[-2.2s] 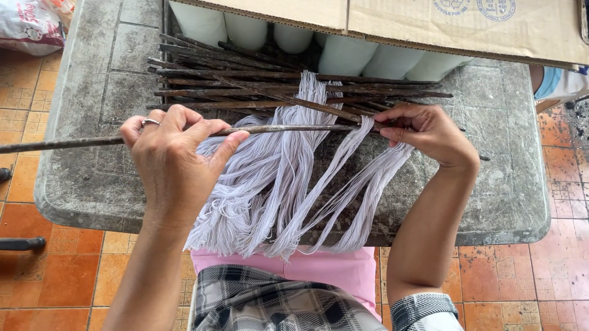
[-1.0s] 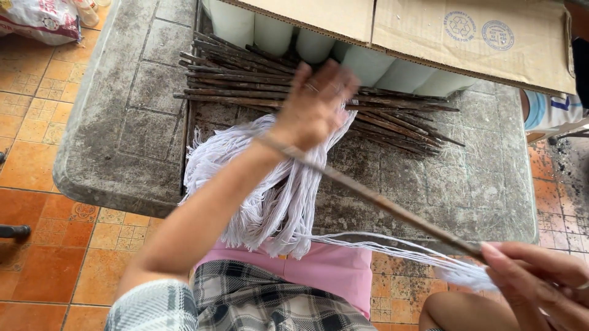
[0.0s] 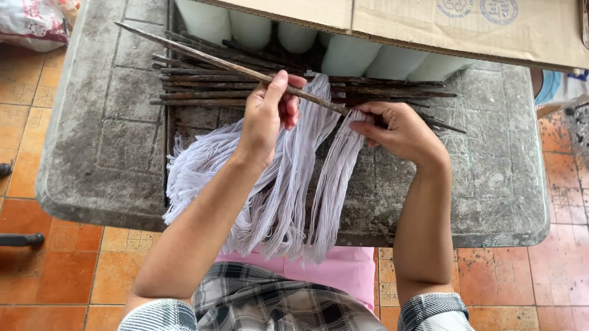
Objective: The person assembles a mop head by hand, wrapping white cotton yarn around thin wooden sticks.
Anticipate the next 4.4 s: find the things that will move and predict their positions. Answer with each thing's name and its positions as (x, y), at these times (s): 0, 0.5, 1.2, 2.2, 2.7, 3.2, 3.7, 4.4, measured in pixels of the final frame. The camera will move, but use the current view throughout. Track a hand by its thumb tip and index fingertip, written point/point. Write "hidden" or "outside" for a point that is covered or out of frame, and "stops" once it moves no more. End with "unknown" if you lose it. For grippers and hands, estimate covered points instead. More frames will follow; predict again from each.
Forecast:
pointed brown wooden stick: (294, 91) (296, 96) (306, 91) (312, 100) (325, 92) (309, 102) (322, 98) (327, 108)
hank of white cotton yarn: (333, 184) (340, 177) (339, 174) (330, 164) (349, 183) (355, 189) (359, 192) (358, 195)
small bunch of white yarn: hidden hidden hidden (319, 161) (311, 165) (327, 175) (335, 175) (334, 178)
left hand: (283, 76)/(304, 82) (337, 123)/(336, 122) (353, 127)/(344, 121) (324, 234)/(312, 262) (282, 266)/(304, 249) (341, 152)/(327, 115) (343, 139)/(341, 135) (352, 142)/(351, 133)
right hand: (354, 126)/(350, 114) (355, 131)/(349, 109) (355, 129)/(350, 110) (345, 122)/(345, 113) (366, 129)/(361, 110) (370, 133)/(347, 109) (359, 128)/(358, 121) (355, 132)/(349, 112)

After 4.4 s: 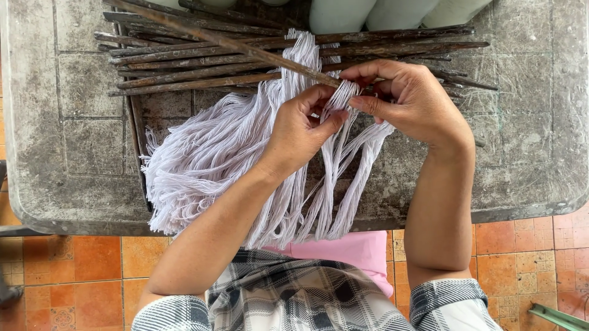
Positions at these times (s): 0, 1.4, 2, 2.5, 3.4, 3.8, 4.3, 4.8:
pointed brown wooden stick: (313, 74) (336, 71) (334, 73) (343, 74) (341, 77) (342, 78) stops
left hand: (349, 114)/(346, 102) (347, 124)/(340, 108) (336, 115)/(325, 111) (337, 116)/(331, 118) (339, 118)/(334, 116) (342, 120)/(334, 112) (348, 123)/(341, 96) (336, 116)/(332, 107)
right hand: (351, 102)/(342, 75) (349, 101)/(351, 77) (346, 105)/(350, 79) (352, 107)/(355, 79) stops

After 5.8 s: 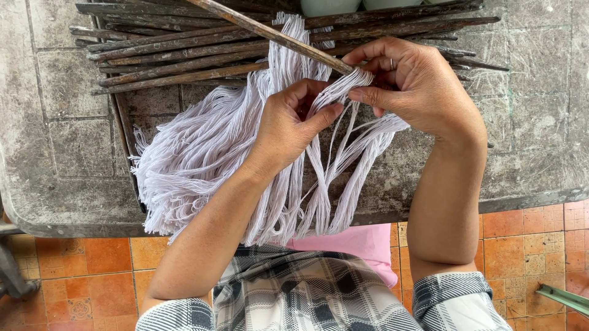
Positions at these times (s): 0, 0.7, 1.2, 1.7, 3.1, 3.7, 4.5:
pointed brown wooden stick: (336, 63) (335, 66) (335, 66) (327, 67) (310, 67) (310, 67) (311, 31)
hank of white cotton yarn: (361, 171) (362, 172) (360, 172) (360, 171) (362, 171) (360, 170) (347, 174)
small bunch of white yarn: (315, 156) (316, 157) (317, 159) (317, 158) (319, 158) (297, 154) (285, 163)
left hand: (342, 107)/(336, 98) (344, 104)/(334, 114) (348, 108)/(346, 94) (338, 101)/(338, 98) (346, 103)/(342, 115) (289, 74)/(299, 74) (267, 293)/(274, 294)
right hand: (349, 98)/(348, 63) (350, 98)/(349, 65) (349, 92)/(346, 65) (351, 100)/(345, 65) (353, 100)/(347, 57) (362, 113)/(351, 77) (336, 67)/(334, 36)

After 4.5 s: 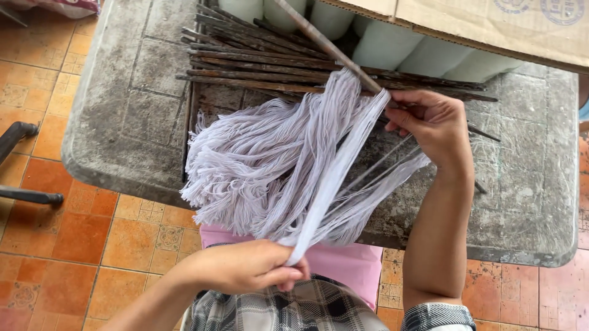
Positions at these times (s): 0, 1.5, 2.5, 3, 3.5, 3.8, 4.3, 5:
pointed brown wooden stick: (375, 88) (384, 98) (401, 103) (400, 108) (398, 110) (426, 139) (494, 194) (416, 165)
dark wooden stick: (190, 97) (191, 67) (167, 68) (182, 69) (191, 70) (230, 110) (320, 60) (341, 66)
hank of white cotton yarn: (377, 198) (385, 186) (393, 198) (394, 204) (392, 204) (392, 208) (433, 254) (399, 248)
small bunch of white yarn: (336, 175) (285, 157) (316, 165) (332, 168) (334, 166) (332, 171) (302, 152) (282, 156)
left hand: (299, 278)/(301, 283) (195, 86)/(172, 56) (203, 68)/(240, 81) (225, 66)/(253, 77) (247, 70)/(274, 83) (264, 89)/(293, 82) (309, 53)/(322, 51) (325, 202)/(317, 184)
right hand: (387, 116)/(390, 95) (382, 117)/(381, 91) (410, 120)/(412, 101) (409, 124)/(412, 107) (406, 128)/(408, 108) (403, 137)/(397, 116) (479, 188)/(476, 162) (420, 189)/(418, 150)

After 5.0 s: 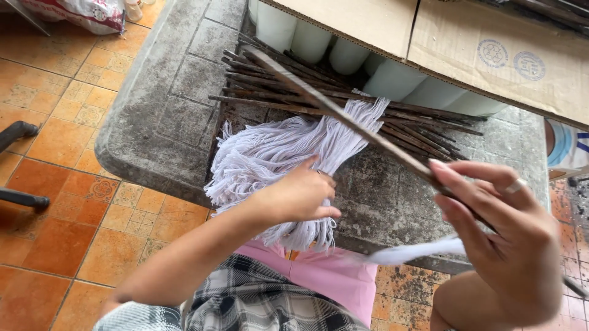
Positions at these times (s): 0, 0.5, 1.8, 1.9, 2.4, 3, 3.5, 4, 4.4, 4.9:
pointed brown wooden stick: (437, 182) (352, 129) (373, 119) (372, 120) (371, 122) (373, 124) (371, 124) (370, 123) (376, 121) (401, 125)
hank of white cotton yarn: (423, 250) (375, 203) (382, 194) (382, 194) (385, 193) (384, 194) (387, 196) (385, 195) (389, 197) (395, 192)
left hand: (339, 220)/(330, 204) (323, 86)/(344, 113) (391, 158)/(390, 153) (385, 158)/(385, 151) (386, 152)/(384, 153) (401, 167)/(398, 156) (390, 157)/(392, 156) (393, 159)/(387, 160) (381, 147)/(385, 145) (340, 260)/(331, 267)
right hand: (440, 202)/(440, 170) (376, 133)/(368, 124) (403, 153)/(405, 135) (404, 153)/(403, 135) (404, 154)/(401, 136) (403, 155)/(403, 134) (406, 159)/(404, 135) (406, 158)/(404, 135) (408, 153)/(405, 137) (419, 150)/(408, 124)

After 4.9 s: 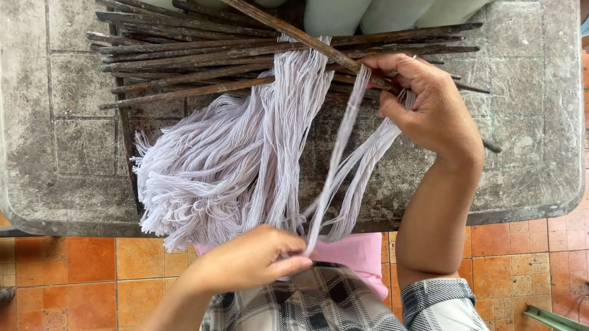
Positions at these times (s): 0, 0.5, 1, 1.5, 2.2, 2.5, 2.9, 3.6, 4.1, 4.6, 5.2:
pointed brown wooden stick: (354, 67) (344, 71) (345, 72) (306, 69) (325, 33) (334, 35) (346, 41) (397, 80) (393, 109) (385, 131) (460, 191)
dark wooden stick: (124, 115) (124, 115) (124, 115) (124, 115) (100, 104) (89, 98) (75, 92) (76, 125) (37, 122) (159, 147) (231, 48)
hank of white cotton yarn: (364, 165) (355, 181) (357, 180) (346, 178) (332, 157) (334, 157) (351, 160) (369, 192) (380, 209) (375, 222) (389, 250)
thin bunch of white yarn: (335, 158) (315, 163) (316, 160) (260, 127) (273, 120) (276, 117) (294, 117) (305, 143) (295, 158) (290, 182) (268, 142)
left hand: (310, 266)/(303, 273) (348, 121)/(346, 125) (338, 116)/(335, 108) (241, 139)/(254, 173) (111, 108)/(50, 65) (106, 79)/(53, 17) (99, 105)/(62, 78) (143, 122)/(164, 119) (193, 111)/(206, 111) (195, 135)/(210, 134) (228, 42)/(233, 42)
right hand: (387, 98)/(364, 63) (349, 100)/(352, 72) (350, 97)/(351, 73) (352, 105)/(348, 84) (359, 76)/(347, 43) (364, 79)/(354, 40) (367, 75)/(362, 43) (417, 111)/(405, 73) (419, 140)/(405, 106) (376, 144)/(356, 116) (464, 208)/(450, 173)

